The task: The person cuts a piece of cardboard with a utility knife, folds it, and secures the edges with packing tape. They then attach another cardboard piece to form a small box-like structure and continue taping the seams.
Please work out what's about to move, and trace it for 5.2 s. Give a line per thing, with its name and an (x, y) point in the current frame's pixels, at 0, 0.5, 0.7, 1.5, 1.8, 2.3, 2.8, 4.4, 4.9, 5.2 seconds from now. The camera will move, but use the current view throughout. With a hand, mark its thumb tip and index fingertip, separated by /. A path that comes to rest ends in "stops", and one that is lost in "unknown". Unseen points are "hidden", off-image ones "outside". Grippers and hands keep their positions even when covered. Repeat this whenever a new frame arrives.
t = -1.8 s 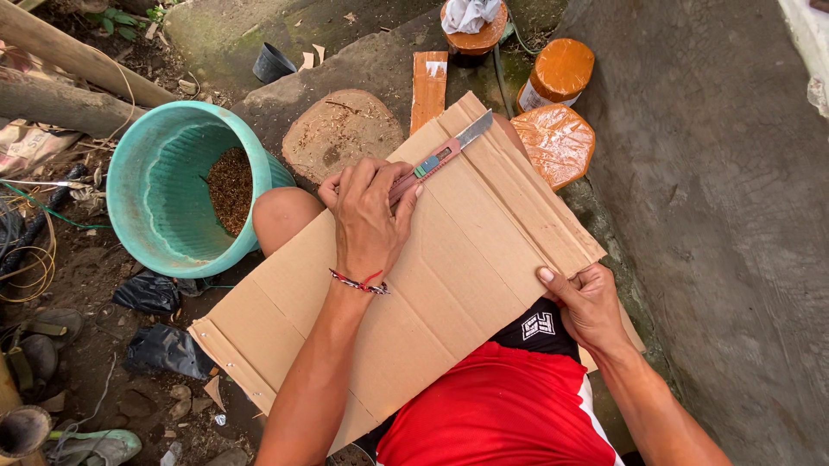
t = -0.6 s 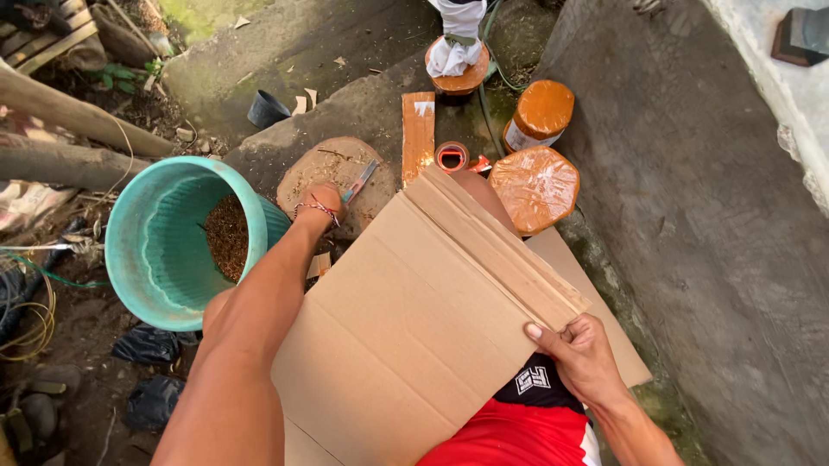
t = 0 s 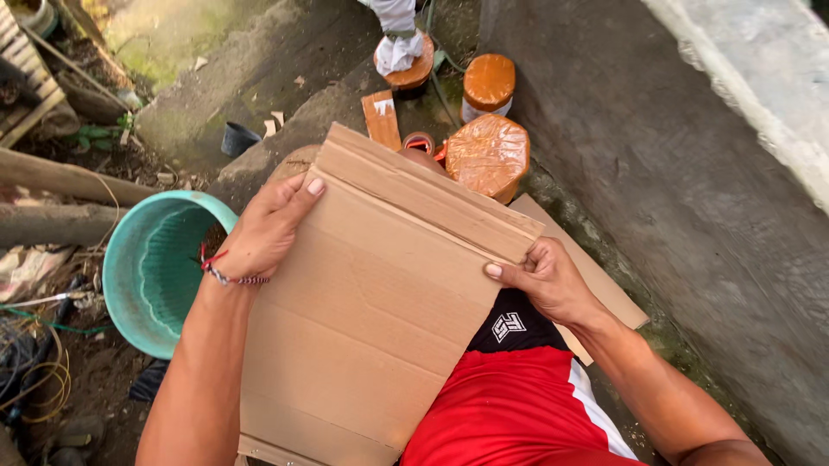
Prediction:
large cardboard sheet with end strip: (367, 304) (368, 295) (364, 299) (366, 301) (369, 297) (364, 296) (360, 298) (458, 216) (437, 254) (564, 263)
left hand: (323, 179)/(352, 177) (315, 169)/(341, 169) (307, 178)/(332, 169) (315, 182)/(335, 162) (317, 184)/(334, 157) (314, 181)/(330, 164) (307, 182)/(322, 166) (395, 292)/(397, 275) (390, 305)/(395, 288) (428, 277)/(455, 247)
right hand: (494, 270)/(491, 260) (495, 254)/(483, 238) (517, 252)/(487, 237) (518, 252)/(487, 232) (517, 255)/(491, 238) (514, 256)/(488, 242) (501, 263)/(479, 242) unknown

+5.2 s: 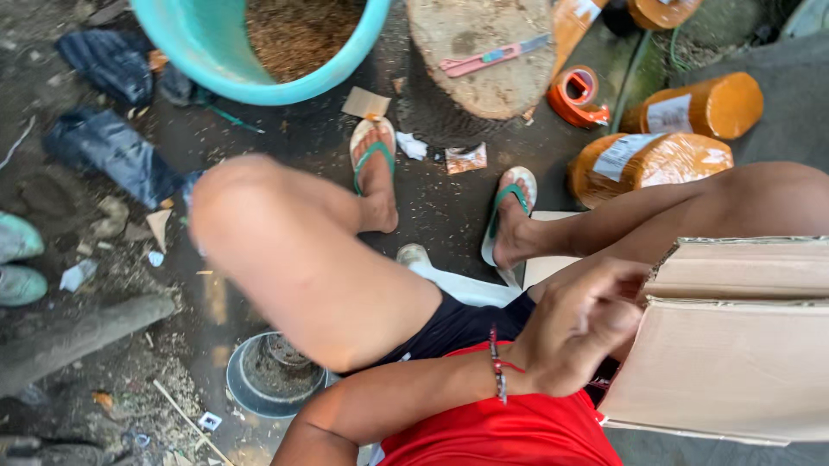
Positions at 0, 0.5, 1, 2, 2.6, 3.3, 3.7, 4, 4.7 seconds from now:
large cardboard sheet with end strip: (652, 342) (657, 383) (631, 416) (695, 406) (699, 419) (636, 368) (619, 333) (643, 343) (646, 306)
orange tape dispenser with brown tape: (578, 97) (578, 97) (563, 102) (623, 356) (509, 300) (572, 301) (539, 341) (574, 344) (663, 403)
left hand: (625, 303)/(639, 280) (545, 141)/(535, 139) (550, 118)/(549, 109) (518, 393)/(514, 277) (435, 332)/(444, 262) (508, 324)/(497, 272) (496, 356)/(459, 305) (533, 363)/(501, 316) (473, 336)/(458, 302)

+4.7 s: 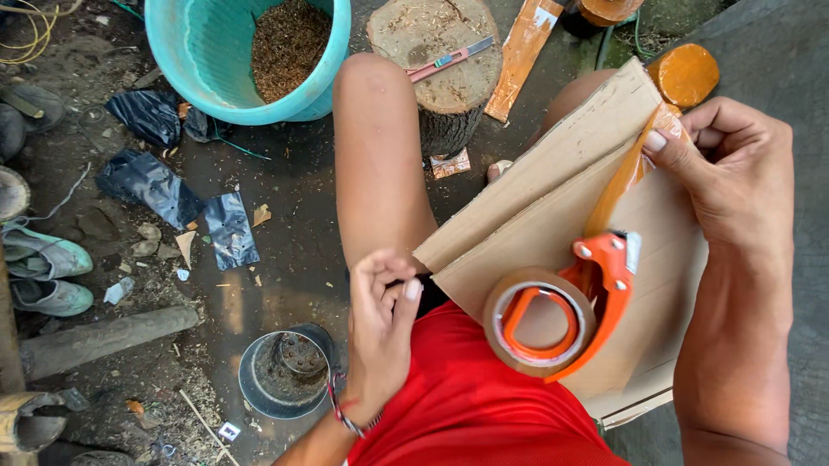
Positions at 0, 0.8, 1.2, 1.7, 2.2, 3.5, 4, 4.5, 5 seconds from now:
large cardboard sheet with end strip: (602, 252) (600, 244) (597, 243) (587, 230) (556, 199) (544, 203) (536, 195) stops
orange tape dispenser with brown tape: (560, 311) (560, 311) (560, 311) (560, 311) (560, 311) (480, 181) (346, 255) (326, 259) (231, 277)
left hand: (424, 285)/(414, 259) (422, 249)/(440, 245) (443, 260)/(444, 244) (435, 238)/(428, 217) (403, 206)/(393, 182) (509, 238)/(483, 220) (344, 275)/(329, 281) (323, 272)/(307, 286) (317, 261)/(300, 266)
right hand: (647, 138)/(661, 142) (655, 143)/(671, 152) (630, 131)/(643, 135) (594, 101)/(605, 126) (543, 54)/(548, 78) (513, 48)/(520, 63) (509, 44)/(514, 58) (513, 38)/(513, 47) (514, 42)/(515, 55)

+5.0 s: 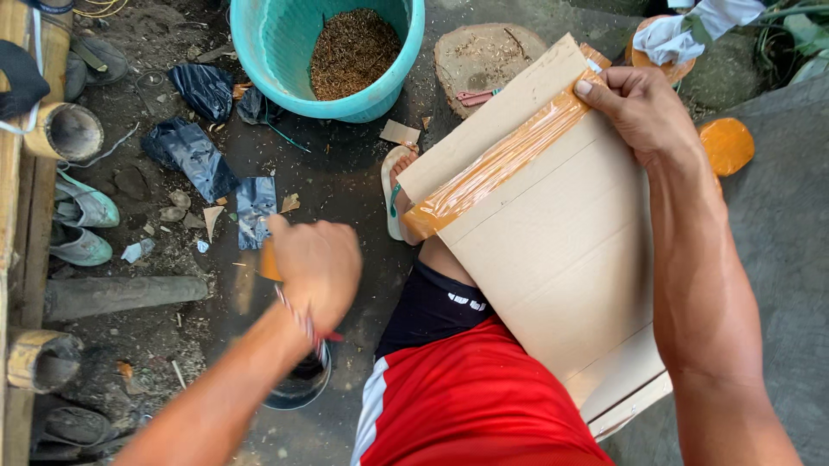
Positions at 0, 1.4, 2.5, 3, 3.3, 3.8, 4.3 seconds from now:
large cardboard sheet with end strip: (570, 236) (565, 237) (565, 235) (551, 241) (563, 257) (592, 273) (587, 266)
orange tape dispenser with brown tape: (275, 256) (482, 72) stops
left hand: (349, 257)/(330, 259) (438, 217)/(433, 199) (457, 228)/(456, 185) (424, 220)/(441, 224) (434, 209)/(446, 205) (452, 221)/(466, 220) (482, 106)/(463, 89)
right hand: (576, 87)/(572, 99) (581, 92)/(583, 112) (604, 84)/(593, 92) (581, 92)/(575, 104) (549, 112)/(588, 70) (567, 165)/(611, 106) (591, 162)/(662, 106)

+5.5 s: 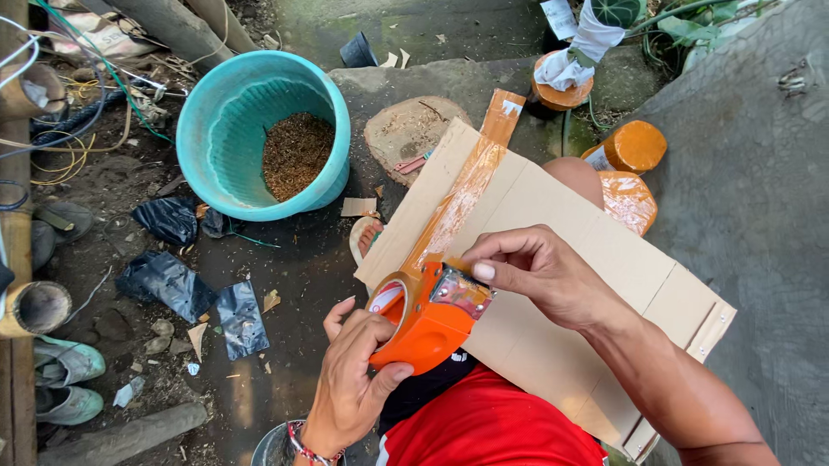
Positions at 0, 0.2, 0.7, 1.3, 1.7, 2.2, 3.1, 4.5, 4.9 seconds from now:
large cardboard sheet with end strip: (538, 285) (538, 285) (547, 283) (546, 278) (544, 275) (542, 281) (543, 273) (555, 286) (411, 161)
orange tape dispenser with brown tape: (425, 317) (436, 311) (426, 243) (426, 243) (418, 240) (338, 367) (376, 153) (402, 143) hidden
left hand: (409, 361)/(393, 341) (419, 352)/(402, 339) (416, 254)/(399, 270) (420, 257)/(402, 272) (408, 254)/(400, 267) (327, 382)/(318, 400) (394, 191)/(379, 178) (394, 257)/(402, 239) (202, 282)/(162, 250)
right hand: (480, 264)/(463, 268) (484, 243)/(479, 252) (488, 124)/(496, 140) (500, 100)/(510, 106) (435, 110)/(465, 135) (459, 102)/(483, 135) (515, 90)/(527, 125) (415, 290)/(409, 247) (715, 96)/(681, 66)

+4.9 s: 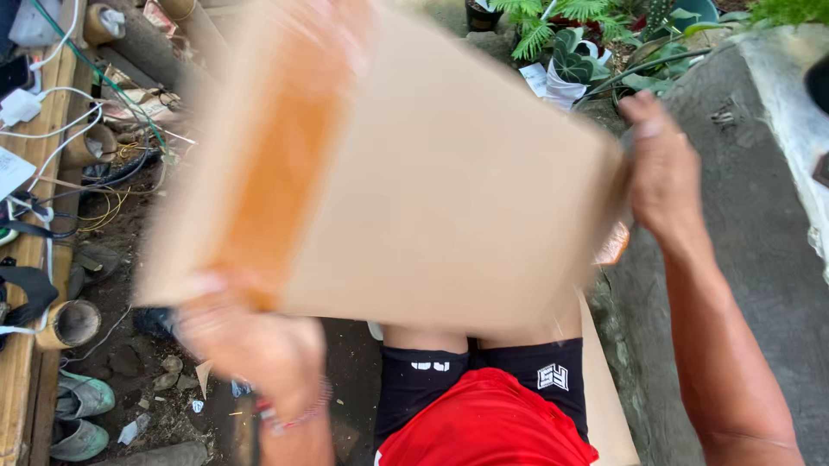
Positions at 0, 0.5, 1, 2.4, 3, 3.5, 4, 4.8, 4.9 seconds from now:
large cardboard sheet with end strip: (389, 175) (421, 193) (424, 206) (464, 203) (464, 203) (449, 208) (444, 199) (436, 217) (440, 216)
orange tape dispenser with brown tape: hidden hidden hidden (277, 209) (513, 350) (536, 305) (528, 312) (439, 349) (404, 366)
left hand: (223, 279)/(193, 252) (459, 330)/(484, 305) (478, 388)/(491, 352) (275, 270)/(274, 242) (464, 401)/(449, 378) (501, 337)/(487, 336) (498, 342)/(484, 339) (415, 386)/(409, 370) (377, 403)/(371, 386)
right hand: (643, 127)/(621, 108) (662, 215)/(581, 213) (575, 251)/(568, 260) (603, 288)/(604, 277) (556, 336)/(538, 332) (590, 261)/(582, 267) (587, 257)/(598, 264) (563, 225)/(576, 267) (566, 223)/(579, 266)

